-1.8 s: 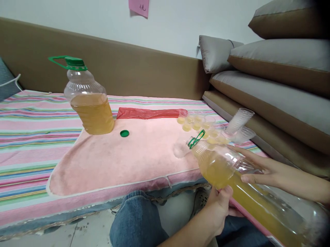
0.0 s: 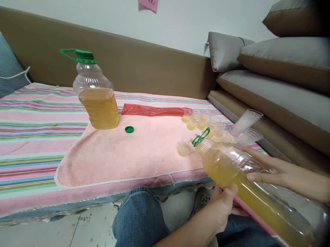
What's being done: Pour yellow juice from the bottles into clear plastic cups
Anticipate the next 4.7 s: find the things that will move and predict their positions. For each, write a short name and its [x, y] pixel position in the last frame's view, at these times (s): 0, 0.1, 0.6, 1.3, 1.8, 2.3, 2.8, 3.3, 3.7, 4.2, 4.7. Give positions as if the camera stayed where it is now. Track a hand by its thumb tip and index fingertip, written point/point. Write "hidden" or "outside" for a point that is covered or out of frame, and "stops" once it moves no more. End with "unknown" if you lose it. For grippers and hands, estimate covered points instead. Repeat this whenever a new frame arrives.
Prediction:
uncapped large juice bottle with pink label: [255, 190] [255, 190] [255, 190] [255, 190] [255, 190] [252, 187] [250, 187] [214, 169] [134, 140] [93, 126] [94, 126]
left hand: [233, 185]/[241, 179] [233, 185]/[241, 179] [233, 185]/[241, 178] [233, 185]/[239, 176] [233, 184]/[240, 178] [229, 178]/[233, 173] [233, 177]/[222, 155] [201, 198]/[187, 148] [91, 165]/[98, 152] [43, 173]/[51, 168] [73, 164]/[84, 159]
right hand: [244, 172]/[232, 145] [244, 172]/[232, 145] [243, 170]/[232, 146] [244, 171]/[233, 145] [244, 172]/[233, 145] [239, 166]/[229, 141] [245, 171]/[242, 136] [224, 203]/[234, 134] [124, 169]/[150, 112] [78, 140]/[106, 104] [81, 144]/[110, 106]

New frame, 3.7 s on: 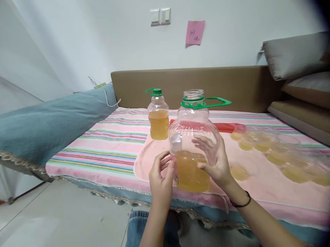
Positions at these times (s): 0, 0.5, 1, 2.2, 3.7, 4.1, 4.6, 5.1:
uncapped large juice bottle with pink label: [193, 148] [159, 134] [158, 134] [155, 132] stops
clear plastic cup: [241, 171] [241, 171] [241, 171] [243, 165] [263, 141] [266, 141] [311, 142] [311, 142]
left hand: [172, 160]/[170, 153] [145, 159]/[145, 158] [159, 157]/[162, 156] [248, 170]/[234, 156] [272, 149]/[258, 141] [272, 149]/[257, 140] outside/[320, 132] outside
right hand: [198, 167]/[211, 126] [157, 143]/[171, 119] [156, 146]/[172, 120] [265, 173]/[256, 166] [294, 167]/[284, 162] [296, 167]/[286, 162] outside outside

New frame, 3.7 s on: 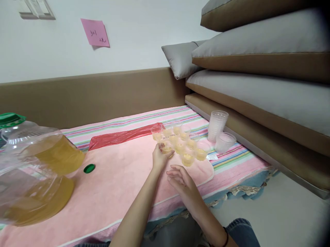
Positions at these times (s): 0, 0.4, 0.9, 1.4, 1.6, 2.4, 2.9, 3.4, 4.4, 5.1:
clear plastic cup: [166, 146] [167, 146] [174, 148] stops
clear plastic cup: hidden hidden hidden hidden hidden [228, 117] [154, 171] [142, 182] stops
left hand: [173, 151]/[165, 146] [173, 152]/[164, 145] [188, 142]/[182, 135] [228, 143]/[227, 128] [232, 143]/[226, 124] [240, 119]/[214, 93] [158, 175]/[141, 149] [143, 188]/[131, 161] outside unknown
right hand: [168, 176]/[170, 168] [169, 174]/[171, 167] [222, 147]/[226, 144] [234, 146]/[239, 140] [234, 146]/[239, 139] [236, 147]/[243, 141] [214, 158]/[224, 147] [152, 193]/[153, 174] [103, 237]/[94, 214] outside/[42, 169]

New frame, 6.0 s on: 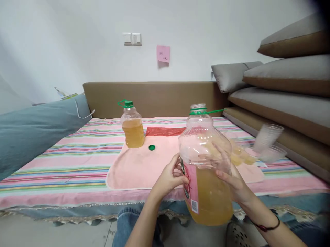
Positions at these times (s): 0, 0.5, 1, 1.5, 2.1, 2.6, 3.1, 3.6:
uncapped large juice bottle with pink label: [205, 170] [278, 205] [284, 210] [277, 200] [275, 199] [274, 197] stops
left hand: [192, 179]/[186, 153] [266, 233]/[240, 179] [281, 231]/[250, 182] [276, 218]/[252, 184] [274, 210]/[252, 182] [268, 206]/[251, 184] [266, 206]/[258, 190] [264, 204]/[253, 185]
right hand: [215, 168]/[214, 143] [283, 193]/[260, 167] [279, 192]/[257, 174] [273, 182]/[251, 168] [271, 178]/[252, 171] [263, 173]/[247, 168] [262, 172]/[250, 174] [259, 173]/[244, 170]

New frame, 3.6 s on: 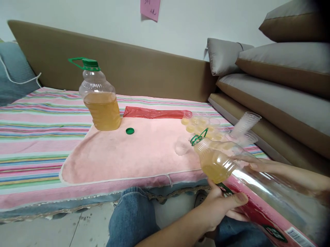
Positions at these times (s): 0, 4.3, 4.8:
uncapped large juice bottle with pink label: [254, 190] [238, 180] [195, 156]
left hand: [250, 200]/[231, 173] [236, 191]/[212, 156] [178, 184]/[166, 142]

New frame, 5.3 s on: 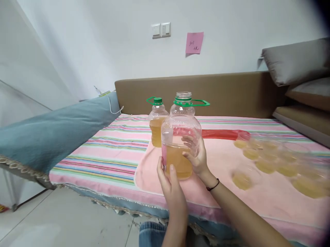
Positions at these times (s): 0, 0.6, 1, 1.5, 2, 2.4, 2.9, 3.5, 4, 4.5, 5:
uncapped large juice bottle with pink label: [181, 141] [158, 142] stops
clear plastic cup: [244, 178] [244, 178] [244, 178] [244, 178] [248, 174] [275, 174] [291, 172] [290, 170] [296, 170] stops
left hand: [170, 164]/[162, 156] [182, 170]/[166, 160] [195, 169]/[180, 158] [234, 177]/[234, 172] [254, 177]/[242, 167] [282, 177]/[268, 166] [300, 178]/[285, 168] [295, 177]/[281, 166] [281, 174]/[271, 163] [265, 171]/[250, 166] [244, 167]/[229, 160]
right hand: [182, 152]/[192, 130] [157, 152]/[170, 133] [180, 152]/[191, 124] [282, 179]/[273, 166] [264, 191]/[253, 173] [295, 192]/[280, 173] [310, 192]/[292, 173] [311, 195]/[294, 176] outside outside outside

